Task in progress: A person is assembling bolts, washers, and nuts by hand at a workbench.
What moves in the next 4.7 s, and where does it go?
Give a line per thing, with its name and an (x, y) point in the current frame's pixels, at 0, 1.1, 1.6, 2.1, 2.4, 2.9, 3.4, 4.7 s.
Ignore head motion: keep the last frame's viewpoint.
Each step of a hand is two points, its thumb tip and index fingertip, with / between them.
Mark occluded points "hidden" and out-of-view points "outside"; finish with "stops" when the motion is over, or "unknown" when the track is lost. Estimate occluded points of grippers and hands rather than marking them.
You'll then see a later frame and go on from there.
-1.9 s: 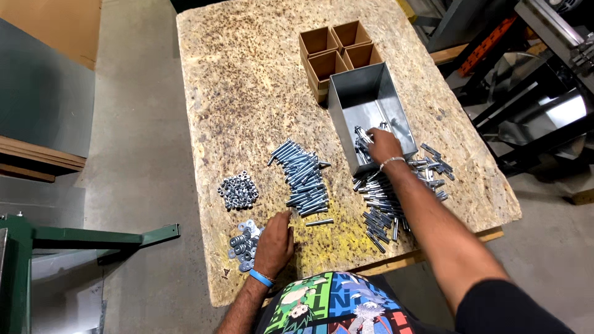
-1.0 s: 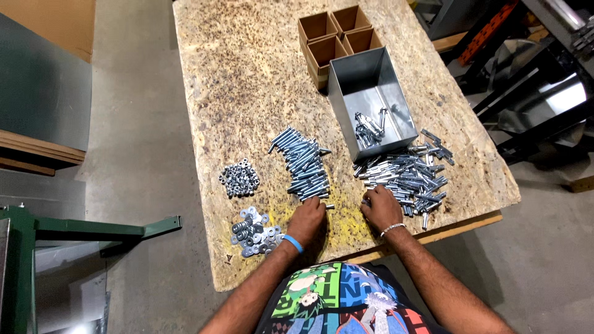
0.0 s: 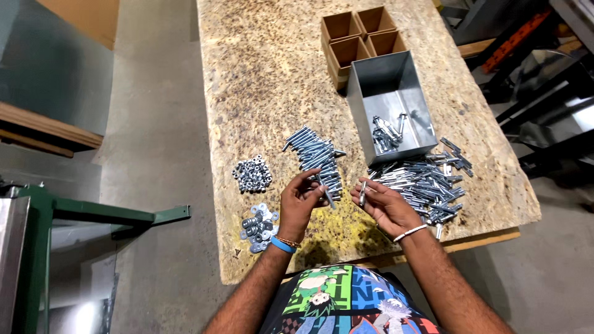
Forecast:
threaded steel bolt: (325, 190) (326, 192) (342, 218) (347, 214) (345, 214) (338, 216) (329, 217) (312, 217)
steel anchor sleeve: (362, 194) (339, 206) (343, 221) (348, 216) (347, 217) (341, 218) (332, 219) hidden
left hand: (323, 186)/(319, 168) (313, 184)/(308, 166) (312, 199)/(312, 192) (311, 198)/(308, 194) (290, 198)/(288, 194) (270, 209)/(260, 208) (262, 206)/(255, 204) (252, 197)/(253, 187)
right hand: (365, 192)/(361, 181) (343, 199)/(342, 200) (341, 212)/(338, 201) (349, 207)/(347, 203) (346, 209)/(344, 204) (340, 208)/(339, 202) (333, 211)/(333, 206) (315, 211)/(312, 212)

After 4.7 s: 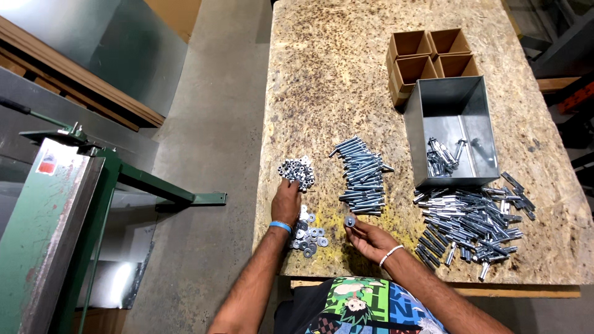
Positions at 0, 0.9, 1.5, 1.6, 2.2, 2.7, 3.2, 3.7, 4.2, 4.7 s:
steel hex nut: hidden hidden hidden (327, 220) (342, 217) (354, 215) hidden hidden hidden (357, 216)
left hand: (295, 193)/(297, 183) (302, 194)/(303, 186) (321, 234)/(324, 227) (329, 227)/(326, 222) (353, 222)/(355, 216) (354, 222)/(352, 220) (353, 221)/(356, 218) (355, 223)/(356, 223) (353, 226)/(361, 219) (357, 221)/(358, 218)

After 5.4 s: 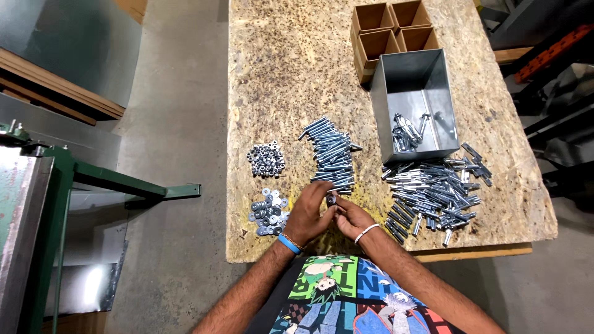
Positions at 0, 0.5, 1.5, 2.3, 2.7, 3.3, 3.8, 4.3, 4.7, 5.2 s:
threaded steel bolt: (332, 201) (333, 200) hidden (413, 119) hidden hidden hidden hidden hidden hidden
flat steel washer: (331, 199) (332, 198) hidden (419, 113) hidden hidden hidden hidden hidden hidden
steel hex nut: (330, 199) (332, 197) hidden (421, 111) hidden hidden hidden hidden hidden hidden
threaded steel bolt: hidden hidden hidden hidden (340, 192) (340, 192) (340, 192) (347, 185) (319, 183) (320, 201)
steel anchor sleeve: hidden hidden hidden hidden hidden hidden (385, 190) (373, 204) (342, 207) (332, 219)
left hand: (332, 208)/(336, 186) (336, 205)/(334, 190) (339, 209)/(339, 201) (333, 208)/(333, 196) (326, 211)/(324, 208) (330, 199)/(326, 201) (337, 195)/(337, 192) (349, 186)/(349, 183) (318, 178)/(311, 167) (319, 194)/(315, 186)
right hand: (334, 195)/(333, 194) (335, 195)/(334, 193) (336, 194)/(337, 191) (400, 124)/(419, 108) (394, 137)/(402, 121) (379, 180)/(402, 168) (382, 191)/(392, 185) (376, 202)/(379, 201) (345, 206)/(340, 201) (331, 211)/(327, 202)

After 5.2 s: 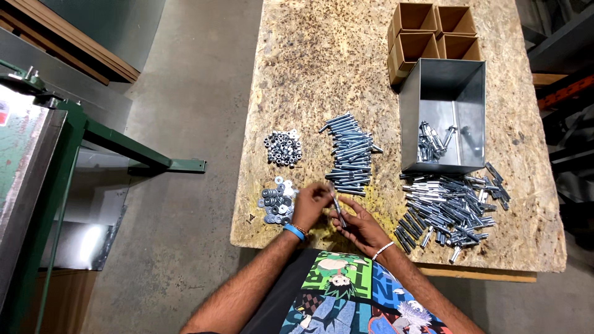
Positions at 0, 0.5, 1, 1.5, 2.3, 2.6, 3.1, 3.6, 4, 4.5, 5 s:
threaded steel bolt: (335, 199) (338, 196) (337, 199) (341, 215) (340, 216) (339, 213) (336, 213) (340, 210) (340, 210) (343, 214) hidden
flat steel washer: hidden (280, 182) (280, 182) (280, 182) (315, 198) (330, 205) (335, 210) (339, 207) stops
left hand: (333, 192)/(329, 183) (293, 179)/(293, 178) (330, 202)/(336, 196) (325, 213)/(337, 190) (290, 188)/(284, 188) (330, 202)/(325, 199) (325, 199)/(320, 191) (292, 169)/(294, 164) (298, 174)/(297, 171) (345, 213)/(343, 205) (348, 215)/(338, 211)

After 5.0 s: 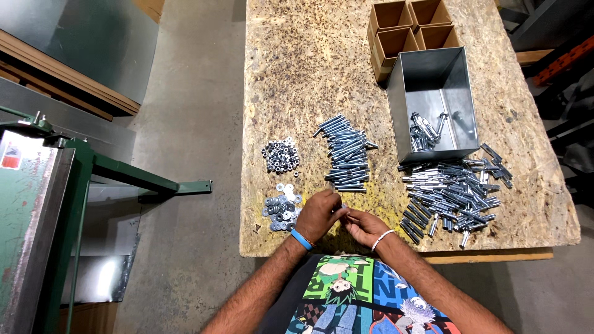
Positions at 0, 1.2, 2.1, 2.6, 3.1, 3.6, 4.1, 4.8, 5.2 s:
threaded steel bolt: hidden (341, 209) (341, 215) (344, 214) (347, 213) (396, 181) (430, 119) hidden hidden
steel anchor sleeve: hidden hidden hidden hidden (348, 217) (396, 184) (427, 122) hidden hidden
flat steel washer: (343, 208) (341, 207) (340, 214) (341, 210) (346, 210) (397, 178) (434, 116) hidden hidden
steel hex nut: (342, 206) (341, 207) (338, 213) (342, 211) (346, 209) (397, 176) (436, 115) hidden hidden
threaded steel bolt: hidden hidden hidden hidden hidden (362, 227) (362, 227) (362, 227) (361, 210)
left hand: (348, 211)/(337, 209) (347, 211)/(340, 201) (337, 218)/(331, 210) (337, 213)/(330, 211) (344, 209)/(336, 212) (354, 220)/(348, 214) (351, 229)/(346, 223) (354, 229)/(352, 222) (355, 215)/(350, 216)
right hand: (343, 210)/(342, 207) (345, 209)/(343, 207) (343, 215)/(344, 213) (344, 207)/(346, 207) (350, 205)/(356, 203) (396, 173)/(401, 168) (420, 128)/(427, 110) (391, 192)/(398, 195) (365, 214)/(365, 208)

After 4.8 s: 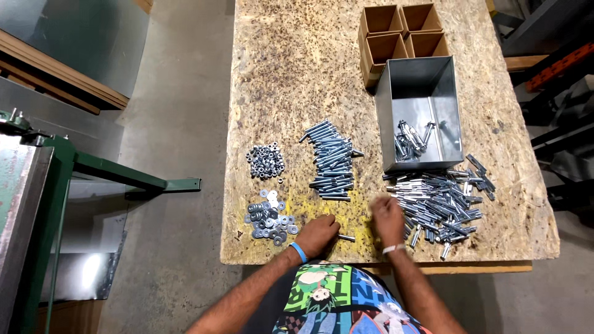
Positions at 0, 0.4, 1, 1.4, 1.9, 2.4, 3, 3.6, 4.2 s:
threaded steel bolt: (344, 238) (342, 220) (396, 227) (437, 247) (421, 240) (363, 209) (346, 217) (329, 226) (326, 222)
steel anchor sleeve: hidden hidden hidden (394, 246) (374, 244) (331, 218) (331, 224) (332, 228) (328, 225)
flat steel washer: hidden hidden hidden hidden hidden (261, 193) (261, 193) (288, 205) (322, 221)
left hand: (337, 237)/(335, 230) (336, 225)/(331, 225) (346, 243)/(345, 235) (383, 245)/(391, 238) (371, 247)/(372, 238) (344, 220)/(341, 215) (324, 219)/(328, 210) (276, 197)/(265, 192) (325, 218)/(323, 213)
right hand: (373, 203)/(380, 205) (347, 223)/(347, 217) (396, 225)/(402, 218) (444, 245)/(452, 245) (426, 237)/(437, 235) (369, 206)/(375, 202) (329, 209)/(329, 208) (335, 219)/(335, 216) (327, 217)/(327, 216)

